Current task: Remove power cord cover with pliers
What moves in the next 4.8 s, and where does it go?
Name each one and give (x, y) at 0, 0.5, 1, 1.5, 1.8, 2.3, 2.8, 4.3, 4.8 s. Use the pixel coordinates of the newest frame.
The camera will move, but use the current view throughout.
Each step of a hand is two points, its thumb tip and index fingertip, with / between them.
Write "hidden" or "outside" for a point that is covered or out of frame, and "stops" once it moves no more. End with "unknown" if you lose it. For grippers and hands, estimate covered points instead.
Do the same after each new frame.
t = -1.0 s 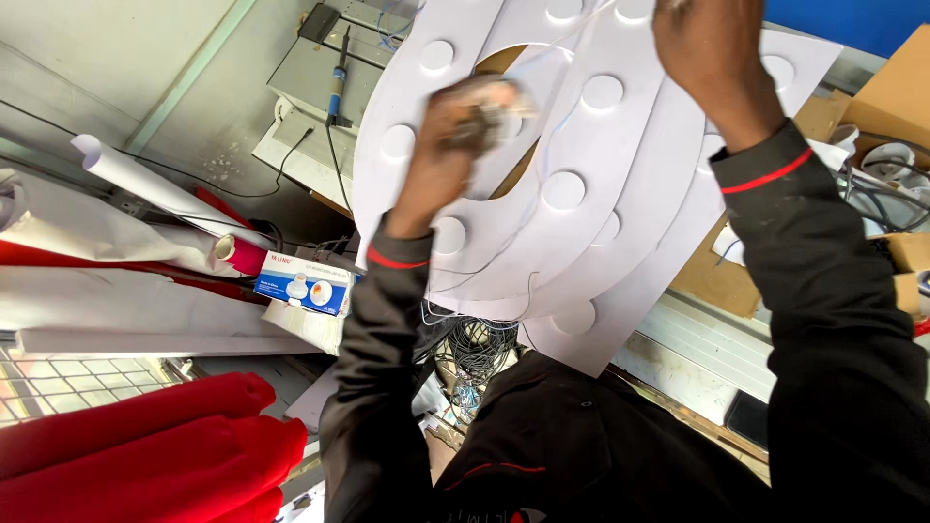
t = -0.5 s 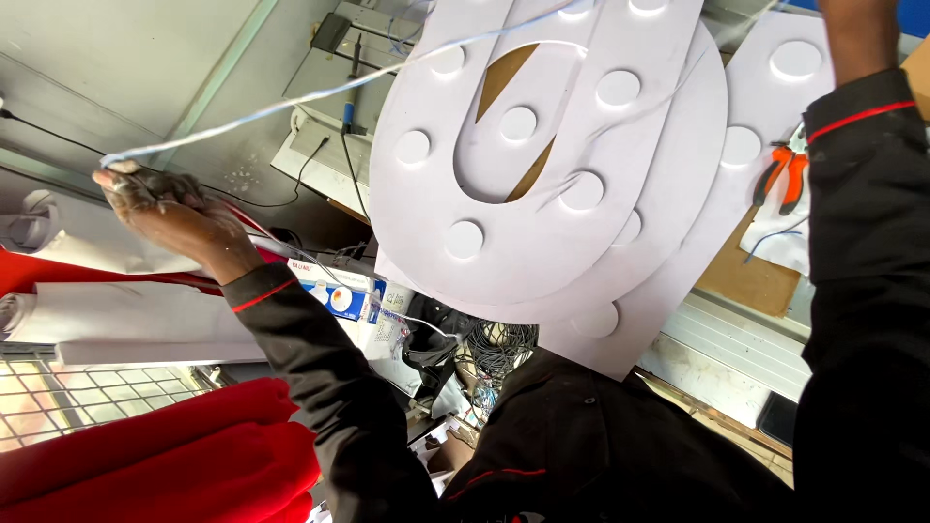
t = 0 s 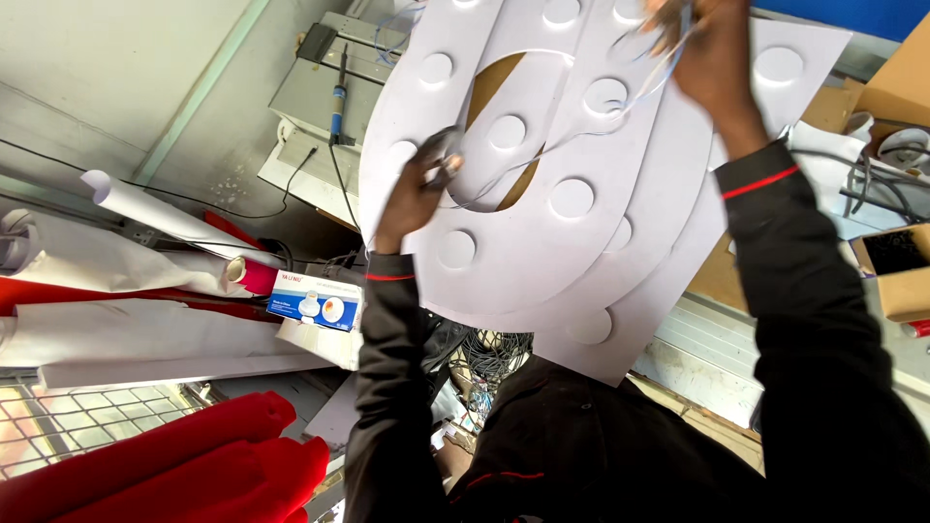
thin blue and white twisted wire: (559, 141) (567, 204) (565, 199) (584, 223) (566, 210) (537, 178) (512, 179) (530, 207) (533, 206)
left hand: (462, 161)/(455, 136) (556, 167)/(563, 163) (566, 118)/(550, 108) (583, 164)/(583, 148) (548, 202)/(551, 185) (536, 177)/(547, 173) (505, 184)/(511, 196) (530, 188)/(532, 211) (535, 190)/(533, 213)

